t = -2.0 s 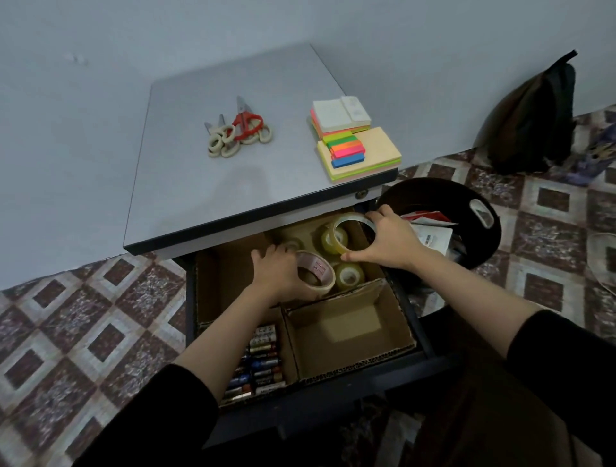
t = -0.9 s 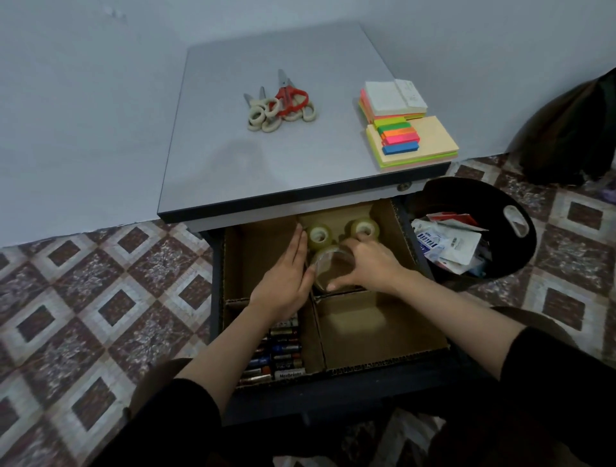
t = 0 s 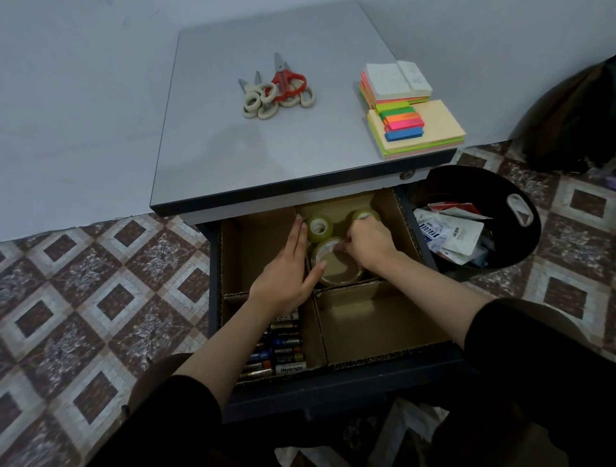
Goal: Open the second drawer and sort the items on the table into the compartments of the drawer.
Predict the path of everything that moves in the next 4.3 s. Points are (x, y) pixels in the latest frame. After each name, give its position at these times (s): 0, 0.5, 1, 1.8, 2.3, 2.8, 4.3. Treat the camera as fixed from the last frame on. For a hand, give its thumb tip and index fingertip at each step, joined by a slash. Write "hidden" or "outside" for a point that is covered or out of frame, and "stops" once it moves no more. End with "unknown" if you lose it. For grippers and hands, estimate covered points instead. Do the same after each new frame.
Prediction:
red-handled scissors: (287, 80) (287, 80) (287, 80) (287, 80) (284, 78) (282, 74) (334, 185)
beige-handled scissors: (256, 95) (256, 95) (256, 95) (256, 95) (254, 92) (266, 95) (265, 252)
left hand: (327, 260)/(307, 218) (325, 260)/(306, 218) (324, 259)/(305, 218) (276, 190)/(280, 183) (254, 105)/(236, 88) (279, 65)/(247, 94) (279, 291)/(264, 252)
right hand: (336, 243)/(349, 243) (340, 243)/(349, 241) (333, 246)/(351, 242) (330, 142)/(329, 151) (289, 94)/(292, 78) (270, 101)/(293, 90) (341, 216)/(335, 181)

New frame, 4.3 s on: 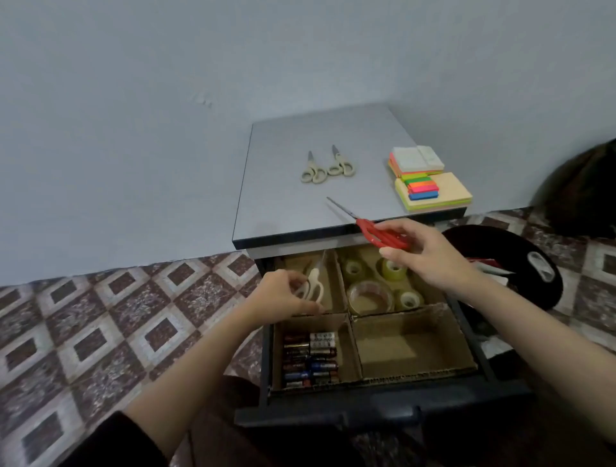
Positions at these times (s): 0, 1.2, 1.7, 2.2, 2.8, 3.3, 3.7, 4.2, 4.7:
red-handled scissors: (371, 229) (349, 284) (314, 280) (309, 289) (316, 301) stops
beige-handled scissors: (313, 281) (320, 296) stops
beige-handled scissors: (313, 170) (313, 170) (313, 170) (313, 170) (313, 170) (313, 170) (313, 170) (311, 169) (303, 180)
left hand: (326, 309)/(312, 280) (307, 280)/(299, 263) (289, 303)/(272, 279) (289, 302)/(273, 278) (289, 301)/(274, 278) (297, 267)/(294, 259) (309, 194)/(292, 179) (320, 181)/(308, 173) (315, 194)/(294, 188)
right hand: (376, 250)/(371, 225) (357, 308)/(355, 309) (312, 296)/(311, 291) (308, 309)/(308, 302) (319, 285)/(317, 287) (345, 213)/(347, 219) (336, 179)/(350, 179) (324, 167)/(339, 166) (332, 182)/(352, 172)

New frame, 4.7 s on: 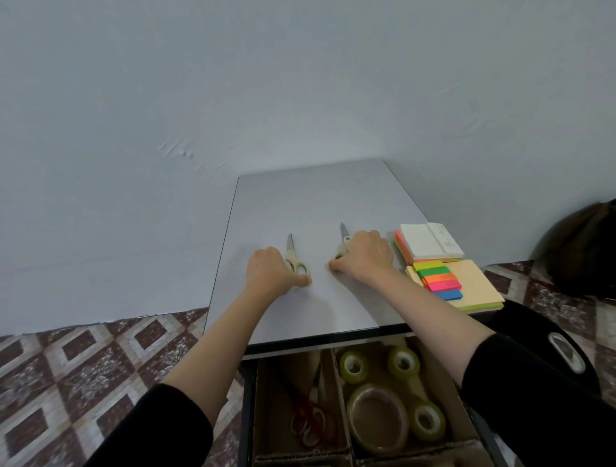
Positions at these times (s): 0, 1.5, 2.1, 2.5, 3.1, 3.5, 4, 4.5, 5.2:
beige-handled scissors: (294, 260) (300, 409) (299, 397) (284, 408) (284, 408) (284, 408) (284, 408) hidden hidden
beige-handled scissors: (346, 246) (383, 401) (384, 402) (371, 398) (296, 417) (280, 408) (298, 425) stops
left hand: (309, 278)/(282, 274) (308, 430)/(293, 433) (310, 409)/(292, 390) (279, 443)/(253, 395) (275, 442)/(254, 398) (276, 445)/(255, 398) (280, 441)/(255, 398) (319, 419)/(311, 390) (380, 302)/(367, 271)
right hand: (329, 263)/(352, 249) (385, 444)/(384, 403) (385, 446)/(385, 407) (365, 444)/(368, 404) (279, 437)/(306, 436) (268, 422)/(290, 419) (325, 400)/(318, 414) (400, 377)/(392, 380) (438, 301)/(436, 284)

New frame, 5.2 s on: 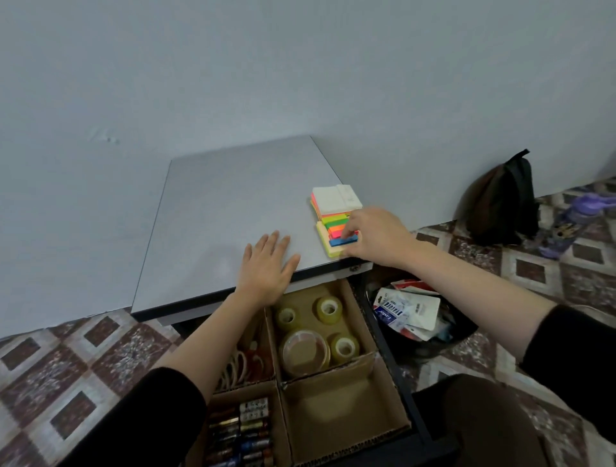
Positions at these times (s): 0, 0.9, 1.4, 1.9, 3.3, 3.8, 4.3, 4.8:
blue sticky tab pad: (344, 241) (343, 244) (344, 244) (342, 246) (366, 219) (363, 220) stops
pink sticky tab pad: (338, 234) (338, 234) (338, 234) (338, 234) (338, 234) (346, 232) (349, 235) (351, 239)
left hand: (295, 253)/(286, 230) (294, 254)/(286, 230) (295, 253)/(286, 231) (296, 254)/(286, 232) (348, 229)/(344, 220) (344, 228)/(343, 220) (346, 231)/(343, 223) (341, 232)/(342, 230)
right hand: (337, 244)/(338, 232) (345, 245)/(341, 240) (339, 247)/(337, 237) (338, 249)/(339, 241) (369, 215)/(364, 213) stops

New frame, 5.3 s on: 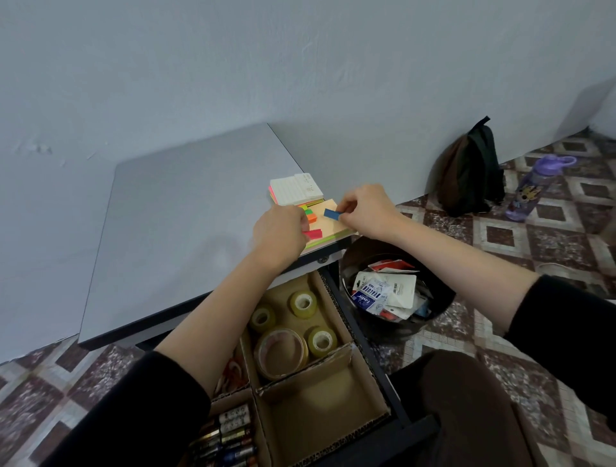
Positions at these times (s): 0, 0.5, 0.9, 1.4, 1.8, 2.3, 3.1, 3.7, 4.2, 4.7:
blue sticky tab pad: (333, 215) (322, 304) (311, 430) (298, 454) stops
pink sticky tab pad: (314, 234) (277, 311) (280, 342) (294, 345) (296, 343) (295, 341) (295, 339) (293, 339) (319, 427) (310, 439)
left hand: (302, 230)/(304, 225) (271, 326)/(273, 314) (267, 354)/(269, 339) (280, 350)/(283, 337) (281, 348)/(285, 336) (281, 346)/(283, 334) (282, 345)/(284, 334) (279, 345)/(281, 335) (299, 424)/(308, 416) (296, 411)/(298, 412)
right hand: (344, 212)/(336, 209) (334, 308)/(326, 302) (320, 422)/(310, 424) (303, 435)/(297, 436) (299, 436)/(294, 435) (303, 441)/(293, 448) (312, 424)/(311, 438) (311, 420)/(309, 435) (298, 360)/(296, 360) (298, 369)/(300, 369)

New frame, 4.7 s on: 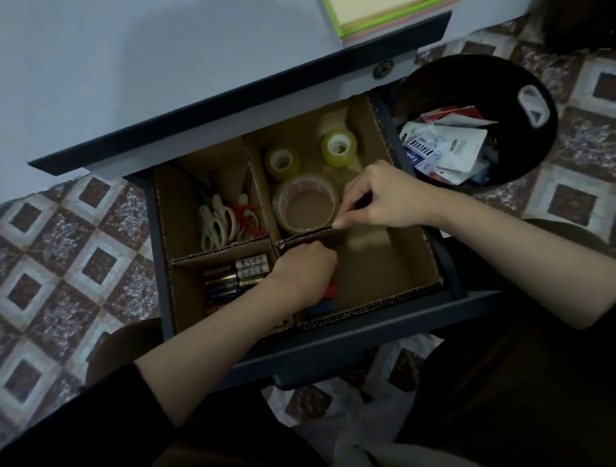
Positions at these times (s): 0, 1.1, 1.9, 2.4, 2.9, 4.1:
left hand: (320, 268)/(322, 268) (320, 277)/(324, 276) (334, 284)/(329, 278) (330, 272)/(327, 265) (330, 280)/(325, 276) (324, 278)/(343, 289)
right hand: (328, 225)/(330, 224) (362, 188)/(343, 171) (370, 172)/(363, 132) (368, 173)/(364, 134) stops

